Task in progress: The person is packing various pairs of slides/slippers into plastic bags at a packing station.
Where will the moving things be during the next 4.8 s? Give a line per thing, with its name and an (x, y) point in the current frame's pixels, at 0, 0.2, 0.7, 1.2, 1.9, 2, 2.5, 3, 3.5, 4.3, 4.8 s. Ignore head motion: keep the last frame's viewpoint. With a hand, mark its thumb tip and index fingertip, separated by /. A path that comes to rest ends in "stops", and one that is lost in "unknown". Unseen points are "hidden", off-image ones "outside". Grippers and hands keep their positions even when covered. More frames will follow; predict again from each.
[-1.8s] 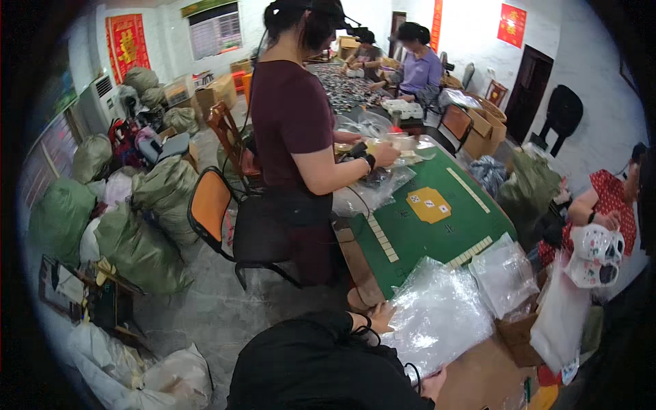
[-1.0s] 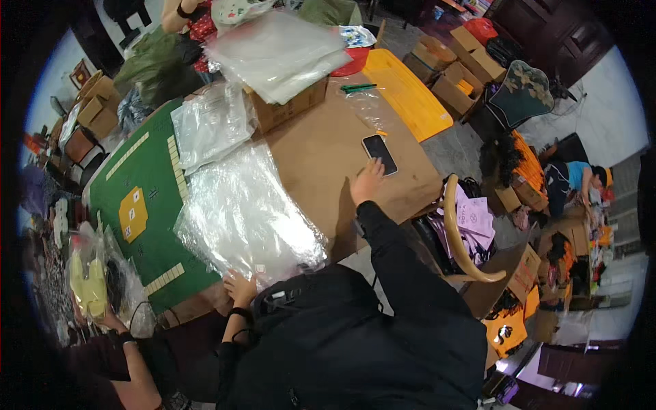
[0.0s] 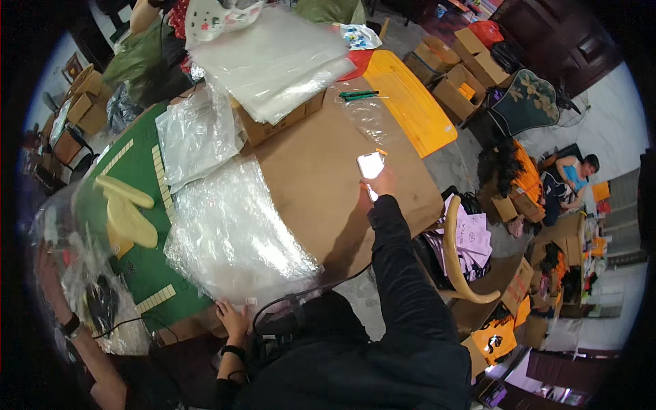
pair of yellow slides: (127, 210) (127, 210) (127, 210) (127, 210) (133, 199) (131, 202) (95, 229) (167, 310) (225, 293) (225, 264) (232, 257)
left hand: (244, 308)/(222, 299) (232, 317)/(214, 307) (204, 290)/(192, 281) (248, 296)/(247, 279) (273, 309)/(272, 297) (274, 308)/(268, 292) (267, 317)/(269, 304) (262, 302)/(259, 285) (262, 302)/(259, 284) (258, 302)/(255, 289) (277, 308)/(263, 289)
right hand: (363, 179)/(377, 170) (354, 179)/(365, 158) (250, 249)/(244, 241) (166, 230)/(171, 209) (141, 219)/(156, 202) (141, 218)/(154, 206) (122, 229)/(119, 227) (218, 278)/(203, 285) (256, 251)/(239, 264) (237, 265)/(238, 236) (239, 240)/(244, 238)

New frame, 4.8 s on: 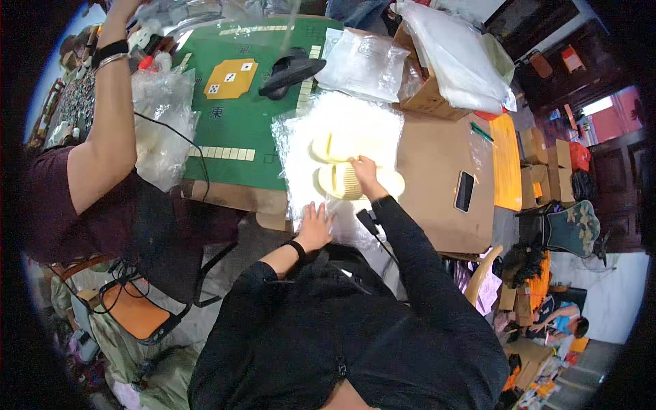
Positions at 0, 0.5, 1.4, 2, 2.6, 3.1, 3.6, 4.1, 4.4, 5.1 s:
pair of yellow slides: (355, 164) (369, 197) (381, 243) (388, 204) (351, 181) (360, 197) (297, 67) (280, 66) stops
clear plastic bag: hidden (338, 160) (343, 164) (351, 164) (351, 171) (352, 194) (292, 68) (280, 73) stops
left hand: (332, 235)/(336, 211) (330, 229)/(332, 209) (352, 194)/(359, 184) (381, 229)/(397, 211) (400, 221)/(412, 206) (379, 206)/(386, 186) (292, 192)/(291, 166) (314, 224)/(316, 204) (321, 214)/(326, 197) (313, 204)/(311, 184)
right hand: (354, 160)/(355, 162) (369, 204)/(377, 186) (389, 240)/(392, 242) (396, 216)/(400, 212) (381, 215)/(376, 197) (391, 175)/(382, 177) (299, 46)/(303, 41) (297, 209)/(294, 201) (342, 209)/(343, 198) (346, 221)/(344, 199)

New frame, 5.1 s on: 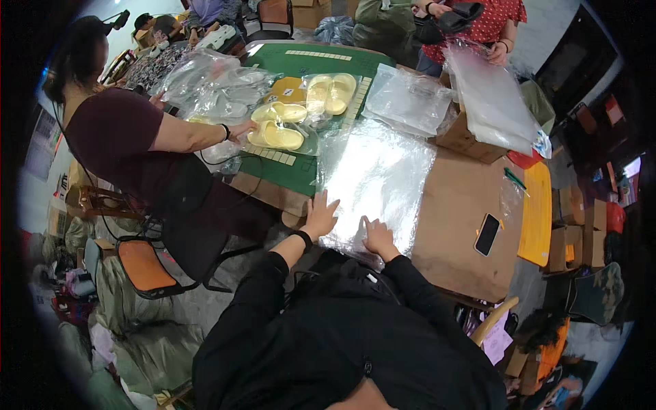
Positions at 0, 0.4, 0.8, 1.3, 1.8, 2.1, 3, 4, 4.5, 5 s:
pair of yellow slides: (277, 126) (277, 126) (277, 126) (277, 126) (277, 126) (277, 126) (322, 153) (373, 118) (389, 201) (384, 206)
left hand: (335, 219)/(338, 201) (331, 201)/(329, 182) (340, 208)/(345, 191) (288, 228)/(297, 231) (252, 254)/(263, 256) (225, 331)/(235, 330) (263, 303)/(271, 302) (366, 187)/(364, 176) (353, 250)/(362, 233) (351, 251)/(366, 236)
right hand: (363, 241)/(365, 221) (349, 227)/(355, 218) (341, 224)/(342, 217) (329, 244)/(327, 244) (352, 251)/(354, 247) (372, 236)/(375, 229) (348, 149)/(352, 156) (396, 168)/(394, 160) (368, 226)/(374, 215) (367, 222)/(370, 206)

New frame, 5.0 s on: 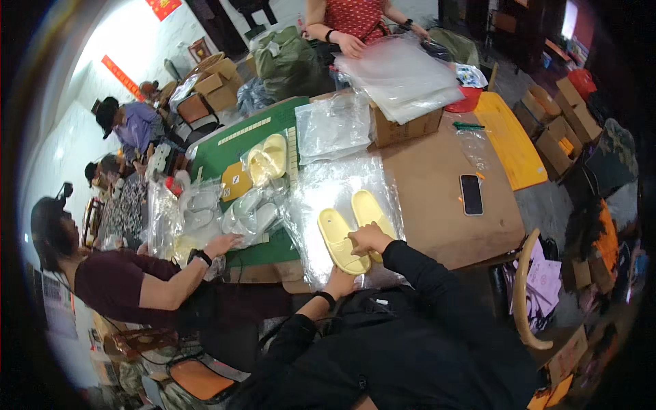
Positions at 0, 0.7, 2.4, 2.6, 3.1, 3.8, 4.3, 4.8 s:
pair of yellow slides: (359, 232) (369, 230) (364, 229) (364, 229) (364, 229) (379, 212) (380, 208) (372, 207)
left hand: (359, 283)/(364, 263) (352, 266)/(351, 256) outside outside outside (369, 283)/(375, 266) (361, 281)/(364, 263) (359, 279)/(365, 266)
right hand: (356, 252)/(352, 237) (377, 210)/(377, 191) (468, 338)/(440, 311) (413, 304)/(374, 269) (356, 262)/(343, 243) (376, 237)/(380, 226) (374, 216)/(378, 206) (365, 219)/(369, 214)

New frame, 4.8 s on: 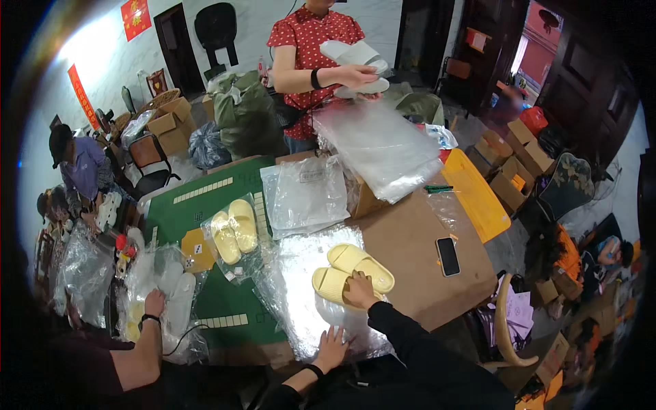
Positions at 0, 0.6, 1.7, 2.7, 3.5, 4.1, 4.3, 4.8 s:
pair of yellow slides: (352, 277) (374, 343) (364, 306) (322, 281) (294, 269) (255, 209) (246, 223) (246, 223)
clear plastic bag: (323, 292) (321, 287) (331, 297) (318, 284) (290, 282) (256, 212) (248, 228) (248, 228)
left hand: (349, 347)/(352, 335) (346, 327)/(348, 310) (363, 325)/(365, 309) (308, 346)/(309, 320) (305, 334)/(308, 325) (266, 295)/(240, 276) (257, 309)/(232, 290) (232, 301)/(221, 283)
right hand: (346, 290)/(349, 284) (387, 340)/(379, 338) (366, 323)/(369, 318) (323, 294)/(328, 283) (291, 275)/(295, 264) (265, 249)/(264, 233) (292, 313)/(285, 302) (311, 324)/(307, 315)

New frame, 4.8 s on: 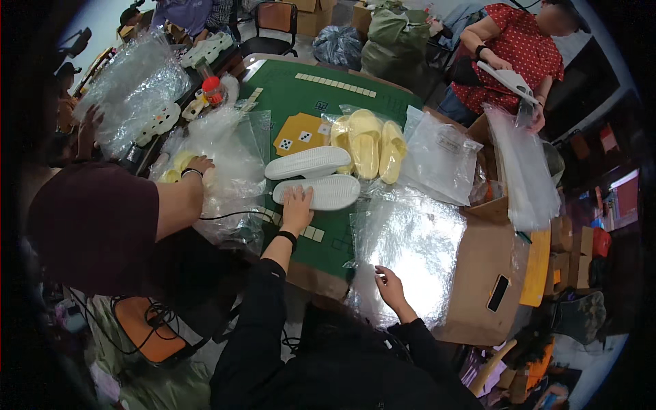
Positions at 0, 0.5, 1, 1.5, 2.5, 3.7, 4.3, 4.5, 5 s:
pair of white slides: (313, 178) (357, 199) (425, 269) (410, 265) (421, 336) (413, 288) (410, 292) stops
clear plastic bag: hidden hidden hidden (404, 254) (407, 256) (424, 256) (405, 250) (416, 249) (415, 259)
left hand: (310, 209)/(313, 185) (342, 233)/(335, 225) (407, 286)/(411, 275) (385, 281)/(378, 272) (393, 301)/(399, 288) (392, 302)/(408, 287) (383, 307)/(394, 286) (387, 302)/(402, 285) (391, 303)/(405, 287)
right hand: (376, 278)/(377, 267) (391, 255)/(412, 234) (423, 279)/(433, 263) (434, 273)/(447, 264) (437, 343)/(426, 335) (426, 305)/(422, 299) (477, 293)/(491, 293) (478, 290)/(493, 290) (427, 315)/(433, 305)

